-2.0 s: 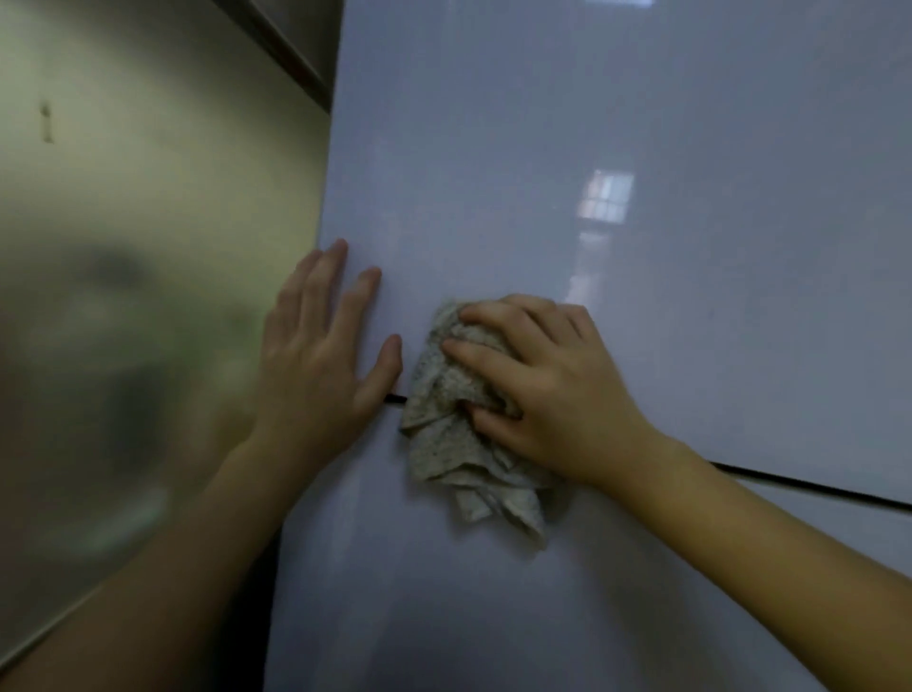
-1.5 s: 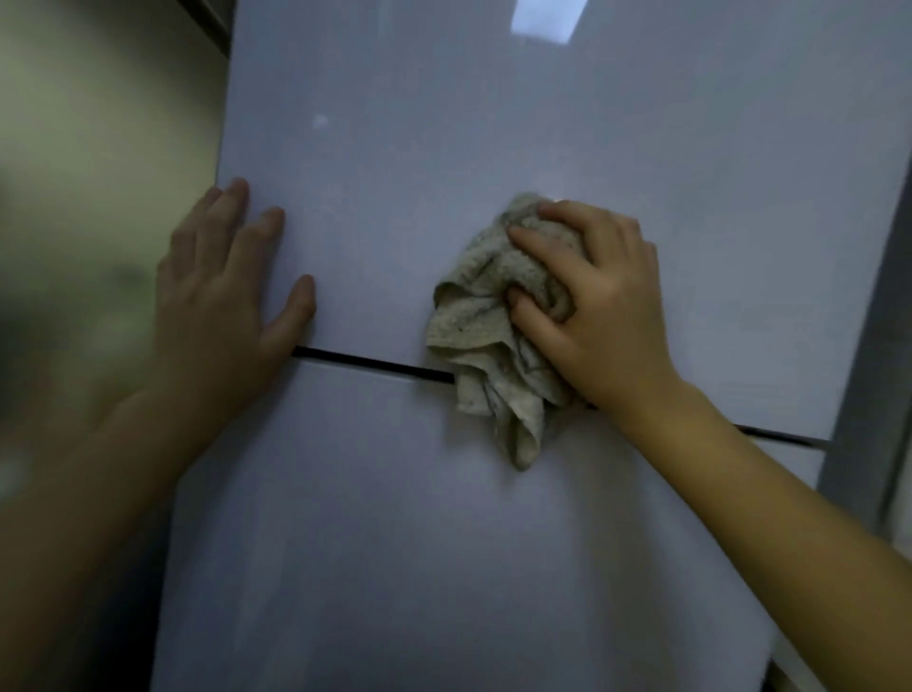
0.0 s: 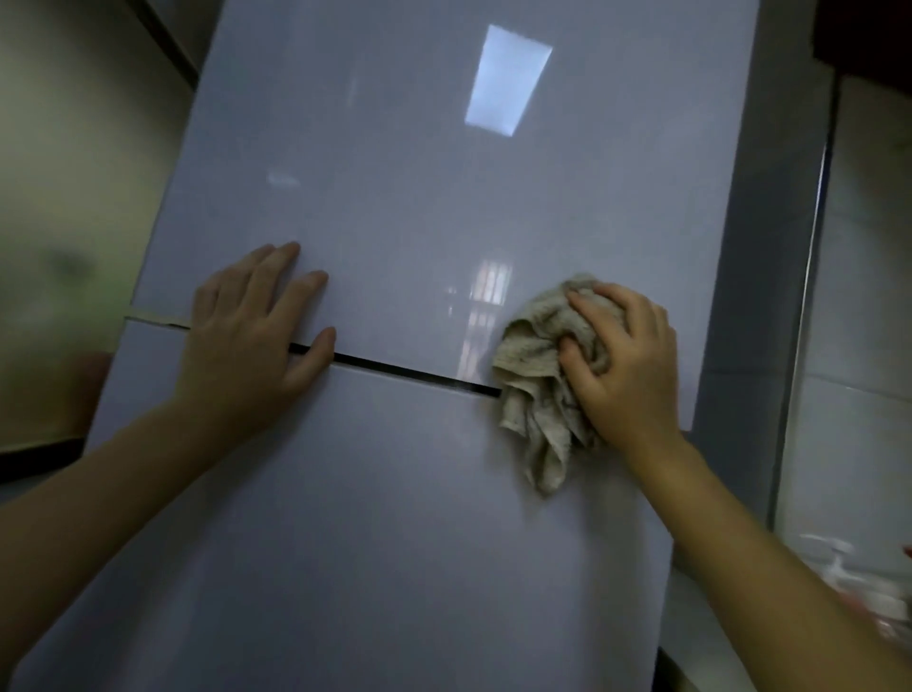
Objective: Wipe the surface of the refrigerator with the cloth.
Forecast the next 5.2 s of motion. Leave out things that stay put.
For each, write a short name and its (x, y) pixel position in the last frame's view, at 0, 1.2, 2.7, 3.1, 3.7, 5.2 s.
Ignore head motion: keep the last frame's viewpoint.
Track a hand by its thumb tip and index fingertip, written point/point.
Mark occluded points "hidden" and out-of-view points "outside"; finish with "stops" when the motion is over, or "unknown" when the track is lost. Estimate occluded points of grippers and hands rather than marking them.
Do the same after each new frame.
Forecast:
gray speckled cloth: (547, 380) (417, 407) (594, 87) outside outside outside
left hand: (325, 327)/(309, 275) (311, 330)/(303, 283) outside outside outside outside
right hand: (568, 340)/(574, 296) (423, 373)/(410, 323) (586, 56)/(611, 11) outside outside outside

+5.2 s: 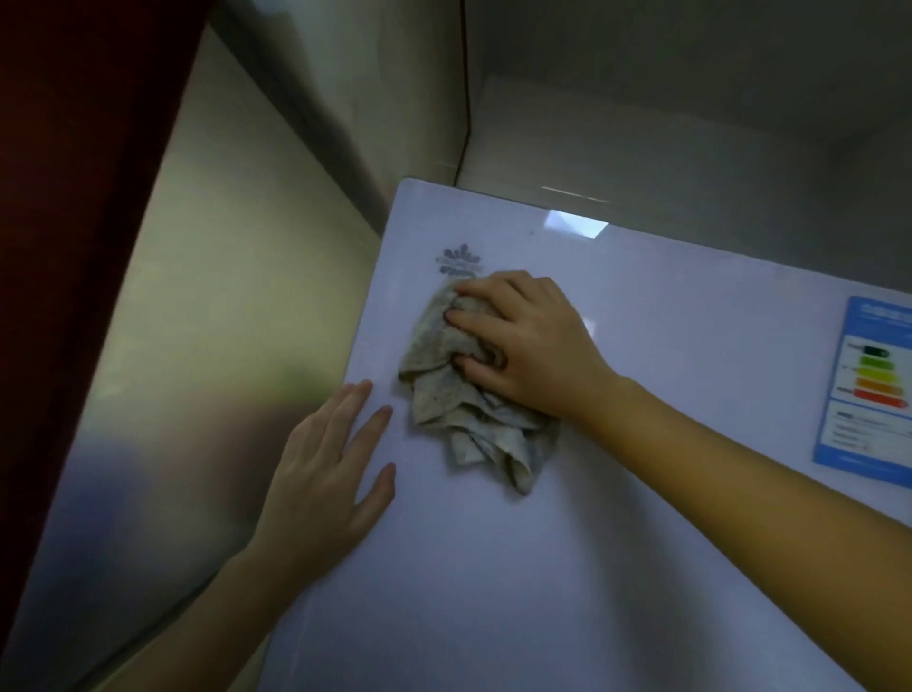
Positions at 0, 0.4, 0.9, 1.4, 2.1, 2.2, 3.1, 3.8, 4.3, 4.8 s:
gray speckled cloth: (463, 382) (596, 432) (729, 413) (768, 581) (664, 442) (627, 423) (484, 411) (428, 453) outside outside
left hand: (387, 460)/(378, 405) (443, 438)/(433, 385) (521, 433)/(503, 377) (516, 486)/(497, 429) (424, 488)/(407, 433) (404, 492)/(387, 437) (369, 522)/(359, 467) (318, 627)/(309, 569) outside/(283, 658) outside/(284, 657)
right hand: (460, 353)/(459, 312) (597, 398)/(601, 352) (741, 373)/(755, 325) (766, 545)/(766, 492) (677, 411)/(686, 365) (643, 394)/(653, 352) (494, 384)/(499, 339) (436, 426)/(439, 381) outside/(371, 674) outside/(388, 691)

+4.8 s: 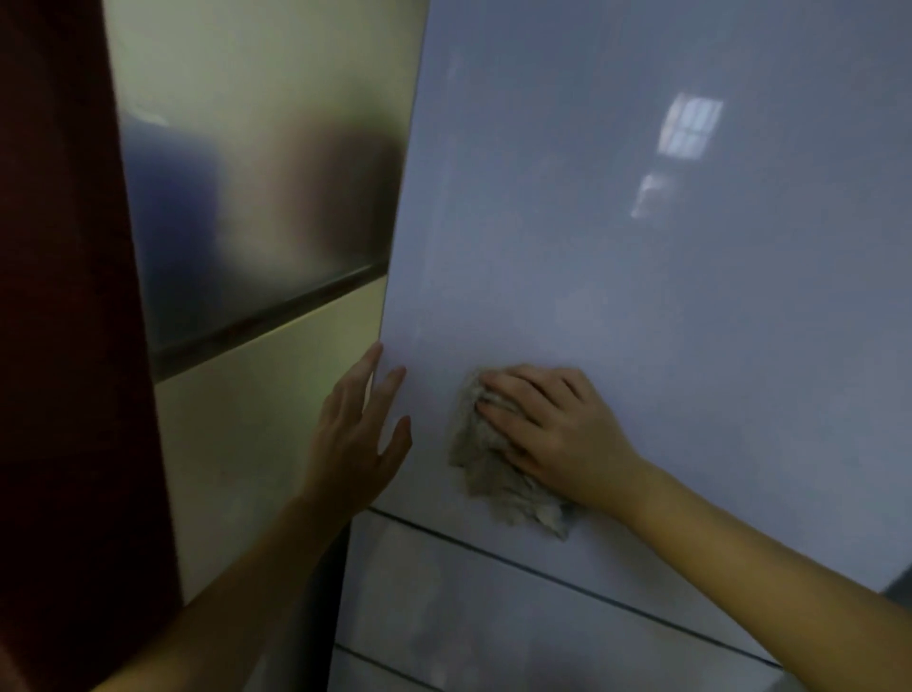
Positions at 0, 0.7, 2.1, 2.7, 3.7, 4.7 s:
gray speckled cloth: (494, 457) (410, 527) (578, 623) (706, 637) (896, 294) outside
left hand: (404, 414)/(394, 365) (382, 446)/(384, 400) (501, 464)/(492, 417) (513, 456)/(501, 410) (655, 226)/(646, 153) outside
right hand: (495, 422)/(488, 394) (408, 494)/(404, 465) (583, 612)/(580, 568) (712, 614)/(741, 584) (886, 279)/outside outside

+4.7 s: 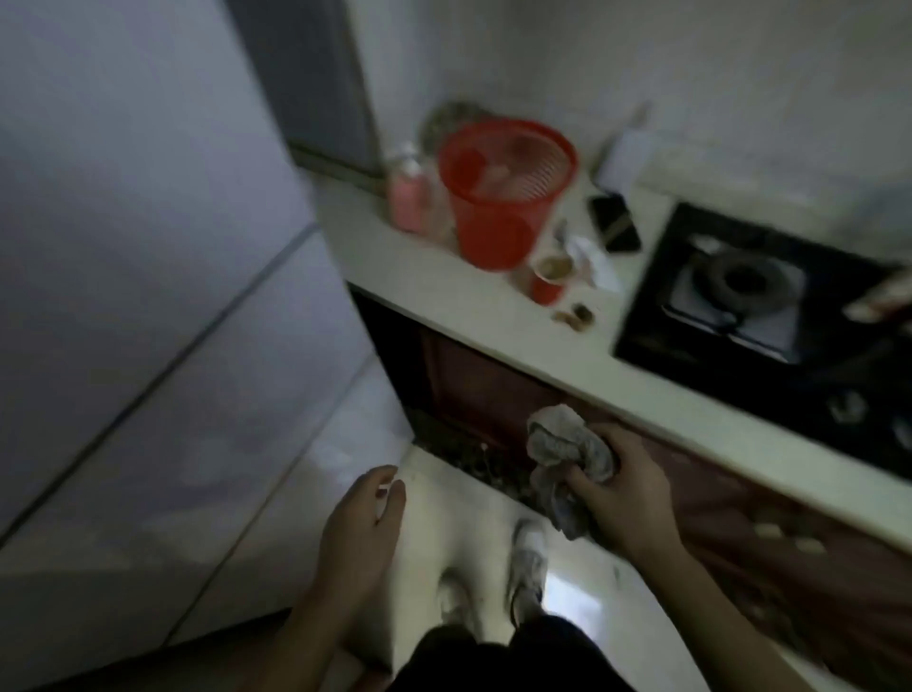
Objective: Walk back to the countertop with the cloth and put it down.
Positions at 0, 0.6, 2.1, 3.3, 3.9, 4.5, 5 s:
gray speckled cloth: (564, 464) outside outside outside hidden hidden hidden
left hand: (399, 483)/(399, 465) (581, 559)/(574, 575) outside outside outside outside outside
right hand: (561, 469)/(573, 440) outside outside unknown

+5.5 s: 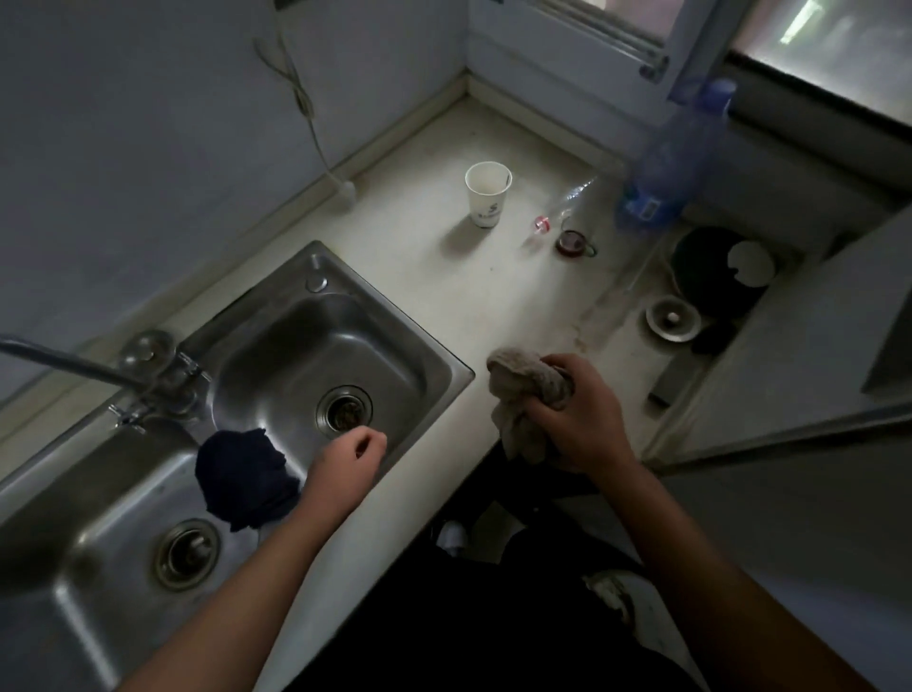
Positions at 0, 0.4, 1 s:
gray speckled cloth: (523, 399) (496, 287) (501, 260)
left hand: (383, 437)/(387, 451) (376, 373)/(384, 389) (388, 350)/(399, 360)
right hand: (524, 399)/(535, 368) (496, 286)/(504, 261) (504, 282)/(520, 251)

